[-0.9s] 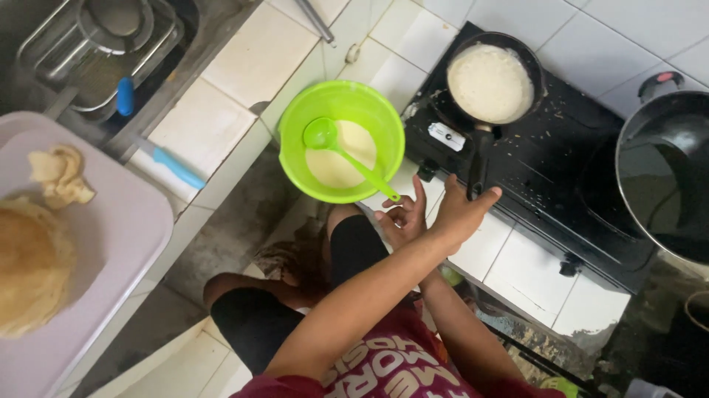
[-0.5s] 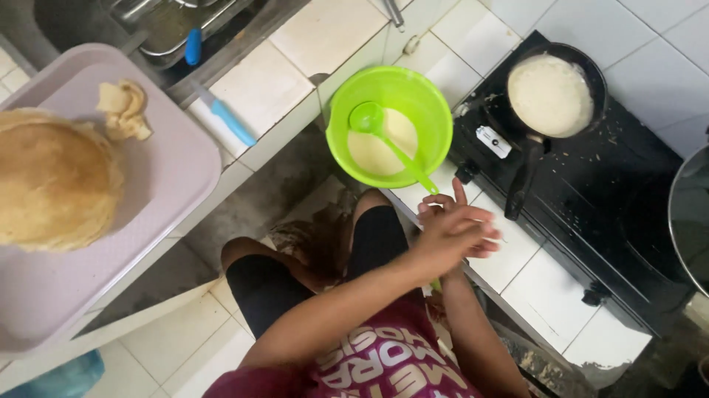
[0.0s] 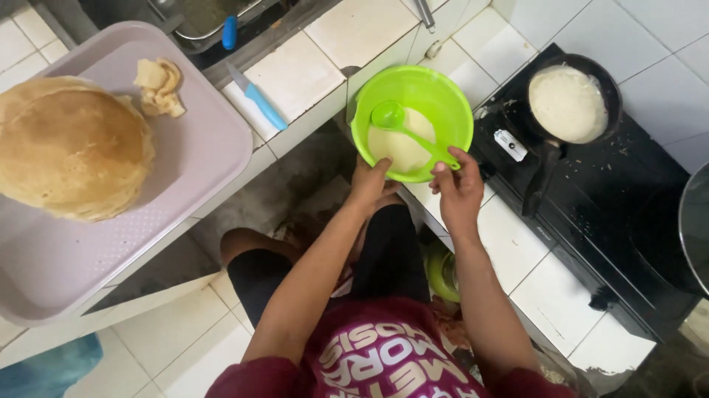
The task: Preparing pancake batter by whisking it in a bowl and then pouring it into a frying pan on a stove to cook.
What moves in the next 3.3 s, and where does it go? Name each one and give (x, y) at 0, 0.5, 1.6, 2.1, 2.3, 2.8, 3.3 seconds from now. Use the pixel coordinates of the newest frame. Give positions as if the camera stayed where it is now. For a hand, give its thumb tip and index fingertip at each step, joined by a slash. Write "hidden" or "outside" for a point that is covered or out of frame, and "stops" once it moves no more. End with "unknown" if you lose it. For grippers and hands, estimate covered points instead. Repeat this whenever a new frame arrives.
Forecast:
green plastic mixing bowl: (411, 123) (407, 139) (376, 166) (372, 169) (370, 168) (398, 144) (408, 128)
green plastic ladle: (414, 136) (428, 145) (403, 197) (446, 170) (445, 169) (429, 171) (430, 145)
left hand: (391, 155)/(369, 145) (376, 182)/(349, 153) (346, 216)/(337, 194) (344, 220)/(341, 200) (343, 220)/(337, 198) (365, 187)/(357, 168) (383, 169)/(371, 148)
right hand: (442, 165)/(449, 150) (451, 184)/(442, 170) (462, 209)/(452, 199) (514, 219)/(505, 206) (501, 237)/(499, 218) (480, 194)/(473, 183) (456, 182)/(462, 164)

